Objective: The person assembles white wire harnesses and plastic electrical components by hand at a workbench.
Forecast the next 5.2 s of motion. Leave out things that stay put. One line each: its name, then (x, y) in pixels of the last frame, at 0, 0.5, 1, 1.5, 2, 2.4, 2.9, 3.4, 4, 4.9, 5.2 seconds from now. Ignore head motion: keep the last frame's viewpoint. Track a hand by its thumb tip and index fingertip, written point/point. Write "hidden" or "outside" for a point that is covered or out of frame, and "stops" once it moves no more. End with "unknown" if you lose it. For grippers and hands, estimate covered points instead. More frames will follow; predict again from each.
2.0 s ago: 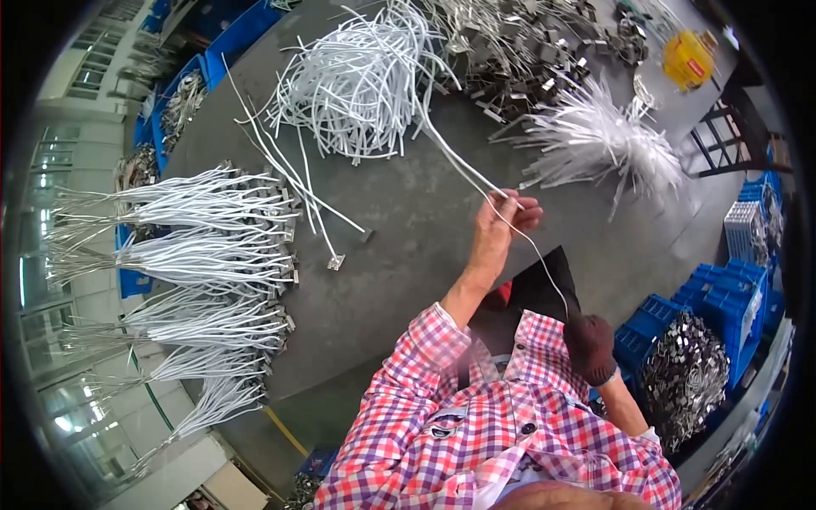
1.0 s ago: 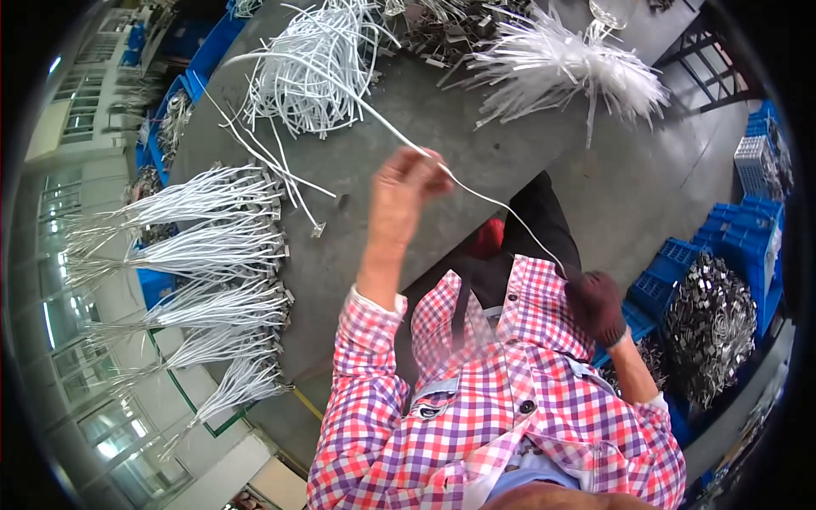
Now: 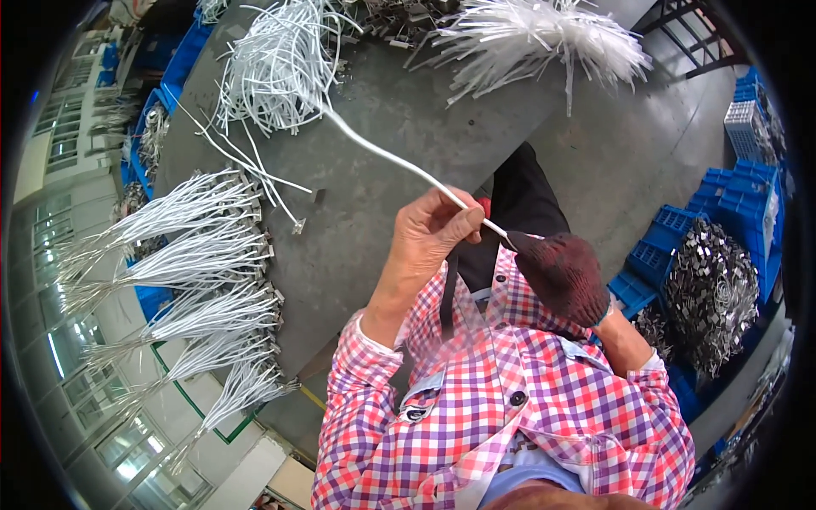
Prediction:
white insulating sleeve: (402, 163) (377, 170) (297, 156) (267, 148) (267, 148) (267, 148) (267, 148) (267, 148) (267, 148) hidden hidden
metal wire with clip: (408, 166) (377, 170) (297, 156) (267, 148) (267, 148) (267, 148) (267, 148) (267, 148) (267, 148) hidden hidden
white insulating sleeve: hidden hidden hidden (348, 45) (401, 55) (376, 73) (260, 93) (346, 99) (382, 153) (276, 164) (276, 164)
metal wire with clip: hidden hidden hidden hidden (488, 102) (462, 153) (469, 152) (451, 165) (395, 161) (276, 164) (276, 164)
left hand: (482, 216)/(478, 209) (464, 213)/(465, 210) (360, 187)/(359, 184) (340, 82)/(335, 79) (459, 108)/(466, 107) (436, 113)/(439, 107) (294, 86)/(301, 85) (417, 130)/(420, 131) (440, 181)/(458, 187) (313, 114)/(302, 110) (302, 101)/(304, 102)
right hand: (528, 261)/(514, 236) (512, 273)/(514, 189) (411, 125)/(397, 71) (435, 27)/(428, 3) (566, 231)/(562, 202) (587, 294)/(583, 271) (601, 288)/(597, 271) (576, 281)/(572, 261) (521, 226)/(511, 207) outside (404, 3)/outside

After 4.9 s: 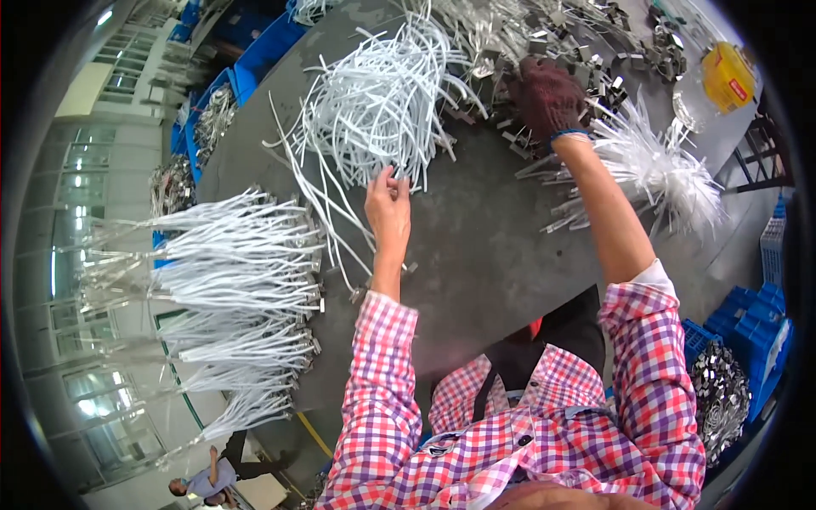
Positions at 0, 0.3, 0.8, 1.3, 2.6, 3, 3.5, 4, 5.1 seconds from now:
white insulating sleeve: hidden (393, 131) (473, 161) (352, 183) (420, 226) (360, 220) (360, 220) (360, 220) hidden
metal wire with clip: hidden (505, 69) (535, 232) (517, 294) (423, 221) (360, 220) (360, 220) (360, 220) hidden
white insulating sleeve: hidden hidden hidden hidden hidden hidden (429, 138) (406, 184) (392, 209)
metal wire with clip: hidden hidden hidden hidden hidden (523, 67) (567, 156) (510, 263) (478, 302)
left hand: (404, 184)/(392, 174) (398, 168)/(398, 167) (532, 227)/(541, 221) (397, 196)/(407, 194) (489, 311)/(494, 312) (404, 199)/(393, 194) (438, 190)/(431, 186) (457, 237)/(451, 219) (464, 276)/(456, 271)
right hand: (514, 84)/(530, 73) (541, 110)/(548, 102) (593, 379)/(593, 362) (612, 395)/(611, 381) (495, 353)/(515, 282) (533, 105)/(548, 95) (608, 269)/(603, 247) (607, 395)/(603, 381) (588, 410)/(590, 396)

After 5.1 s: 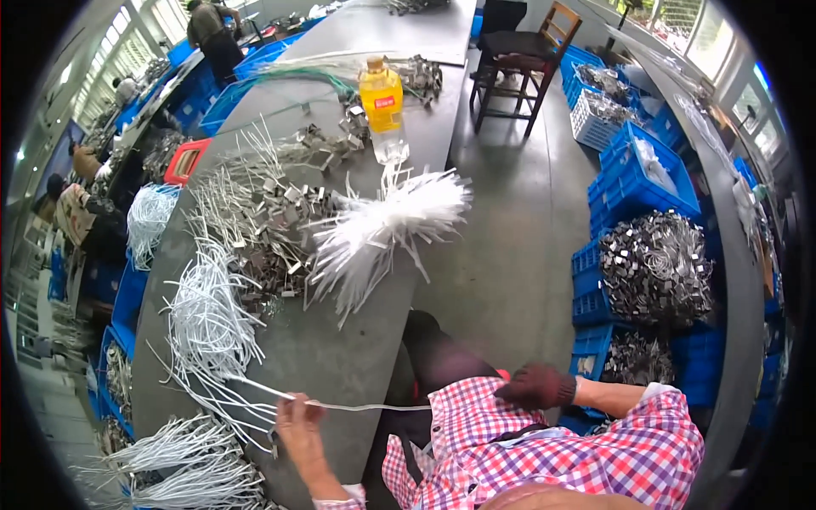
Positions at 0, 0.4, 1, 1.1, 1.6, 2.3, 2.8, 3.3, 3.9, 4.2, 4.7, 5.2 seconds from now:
white insulating sleeve: (252, 384) (305, 406) (242, 421) (232, 426) (249, 428) stops
metal wire with clip: (357, 408) (313, 407) (242, 421) (232, 426) (249, 428) stops
white insulating sleeve: hidden hidden hidden hidden (248, 330) (264, 336) (285, 333) (327, 322) (258, 337) (241, 328) (307, 352) (344, 364)
metal wire with clip: hidden hidden hidden hidden (241, 234) (323, 276) (309, 274) (331, 275) (380, 360) (388, 372) (376, 367) (347, 362)
left hand: (302, 394)/(295, 394) (366, 407)/(371, 404) (279, 426)/(282, 429) (260, 423)/(252, 425) (267, 358)/(262, 357) (310, 356)/(313, 351) (356, 330)/(358, 325) (400, 344)/(400, 340) (300, 338)/(301, 331) (260, 341)/(261, 334) (370, 369)/(371, 365) (413, 377)/(412, 366)
right hand: (511, 401)/(496, 392) (434, 409)/(414, 398) (288, 336)/(260, 309) (268, 286)/(246, 262) (268, 263)/(257, 234) (382, 331)/(378, 309) (379, 326)/(380, 313) (396, 316)/(395, 312) (495, 390)/(489, 380) (497, 395)/(490, 386) (502, 387)/(492, 380) (461, 380)/(459, 376)

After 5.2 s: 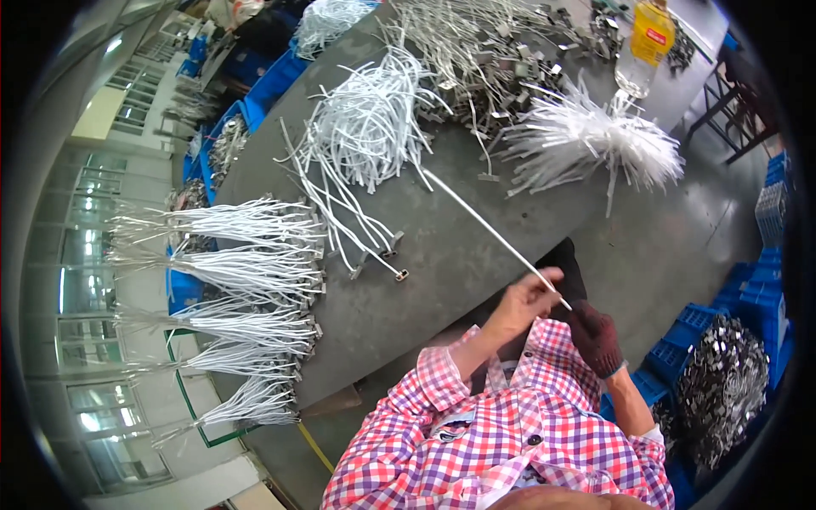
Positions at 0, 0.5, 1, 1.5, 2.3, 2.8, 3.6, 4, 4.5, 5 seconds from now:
white insulating sleeve: (491, 231) (498, 272) (510, 271) (460, 273) (349, 213) (353, 214) hidden hidden hidden hidden
metal wire with clip: (491, 231) (493, 267) (484, 261) (448, 265) (349, 213) (353, 214) hidden hidden hidden hidden
white insulating sleeve: hidden hidden hidden hidden hidden (427, 149) (396, 139) (510, 209) (467, 219) (352, 207)
metal wire with clip: hidden hidden hidden hidden (467, 105) (516, 180) (537, 241) (514, 218) (471, 221) (352, 207)
left hand: (545, 286)/(550, 275) (455, 236)/(471, 236) (370, 218)/(372, 212) (323, 184)/(330, 180) (344, 186)/(324, 182) (469, 197)/(469, 191) (421, 154)/(423, 156) (557, 278)/(559, 275) (528, 280)/(531, 282) (372, 217)/(367, 219)
right hand: (572, 320)/(573, 315) (553, 325)/(550, 312) (591, 312)/(590, 307) (566, 329)/(552, 310) (485, 162)/(491, 146) (582, 325)/(582, 304) (612, 365)/(609, 352) (586, 341)/(582, 325) (546, 290)/(545, 261) (492, 93)/(496, 83)

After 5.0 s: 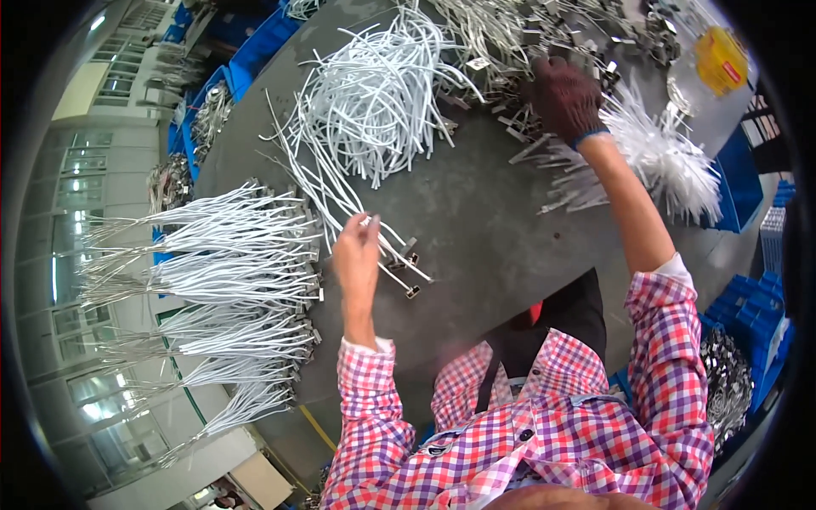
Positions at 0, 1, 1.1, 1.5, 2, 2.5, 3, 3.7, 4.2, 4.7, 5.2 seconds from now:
white insulating sleeve: (357, 217) (377, 226) hidden hidden hidden hidden hidden hidden hidden hidden hidden
metal wire with clip: (357, 217) (377, 226) hidden hidden hidden hidden hidden hidden hidden hidden hidden
white insulating sleeve: hidden (447, 151) (430, 158) (341, 169) (515, 256) (440, 256) (358, 217) (358, 217) hidden hidden hidden
metal wire with clip: (516, 51) (516, 256) (524, 264) (537, 277) (511, 254) (440, 250) (358, 217) (358, 217) hidden hidden hidden
white insulating sleeve: hidden hidden hidden hidden hidden hidden hidden (464, 122) (400, 66) (351, 115) (390, 140)
metal wire with clip: hidden hidden hidden hidden hidden hidden (487, 32) (497, 142) (572, 216) (527, 270) (521, 263)
left hand: (379, 219)/(372, 218) (489, 215)/(493, 208) (469, 213)/(475, 208) (388, 180)/(395, 172) (566, 309)/(568, 302) (526, 308)/(531, 313) (395, 181)/(389, 179) (524, 163)/(529, 166) (415, 83)/(419, 82) (381, 148)/(394, 144) (445, 183)/(447, 178)
right hand: (535, 82)/(542, 70) (608, 368)/(607, 357) (615, 375)/(613, 365) (626, 385)/(626, 374) (589, 361)/(590, 348) (527, 320)/(540, 270) (510, 61)/(504, 44) (551, 259)/(544, 229) (623, 358)/(621, 340) (618, 378)/(615, 361) (614, 384)/(610, 370)

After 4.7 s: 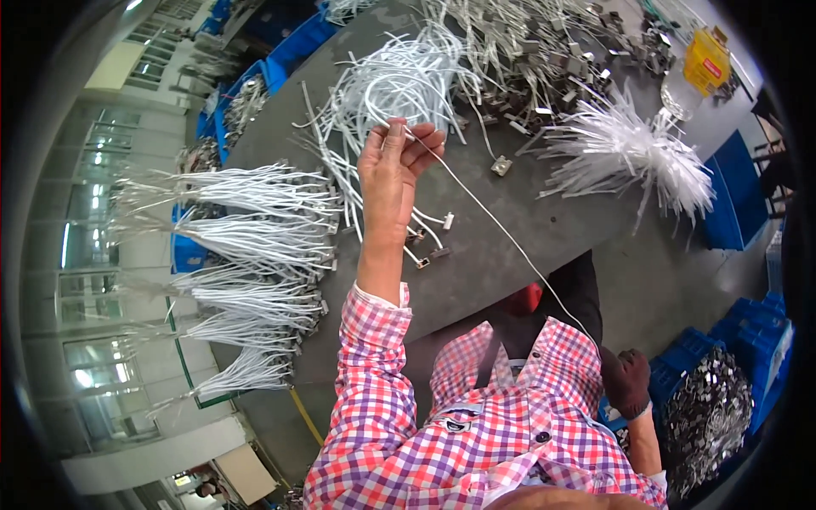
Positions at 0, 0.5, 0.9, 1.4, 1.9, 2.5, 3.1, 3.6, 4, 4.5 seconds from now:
white insulating sleeve: (372, 99) (400, 119) (472, 222) (377, 203) hidden hidden hidden hidden hidden hidden
metal wire with clip: (513, 241) (507, 234) (478, 229) (377, 203) hidden hidden hidden hidden hidden hidden
white insulating sleeve: hidden hidden hidden hidden (433, 103) (430, 131) (336, 138) (468, 173) (475, 232) (423, 195)
metal wire with clip: (476, 112) (476, 112) (476, 112) (476, 112) (479, 155) (506, 241) (515, 262) (520, 254) (497, 242) (433, 194)
left hand: (394, 126)/(405, 126) (442, 155)/(444, 153) (519, 268)/(526, 272) (413, 220)/(408, 233) (449, 136)/(435, 139) (448, 168)/(453, 167) (394, 134)/(399, 136) (510, 235)/(512, 238) (518, 262)/(522, 265) (487, 240)/(495, 246)
right hand: (607, 371)/(603, 351) (602, 376)/(598, 359) (551, 321)/(548, 293) (481, 177)/(499, 141) (529, 266)/(530, 236) (599, 370)/(595, 356) (605, 383)/(607, 366) (585, 366)/(586, 349) (557, 315)/(555, 296) (490, 258)/(502, 215)

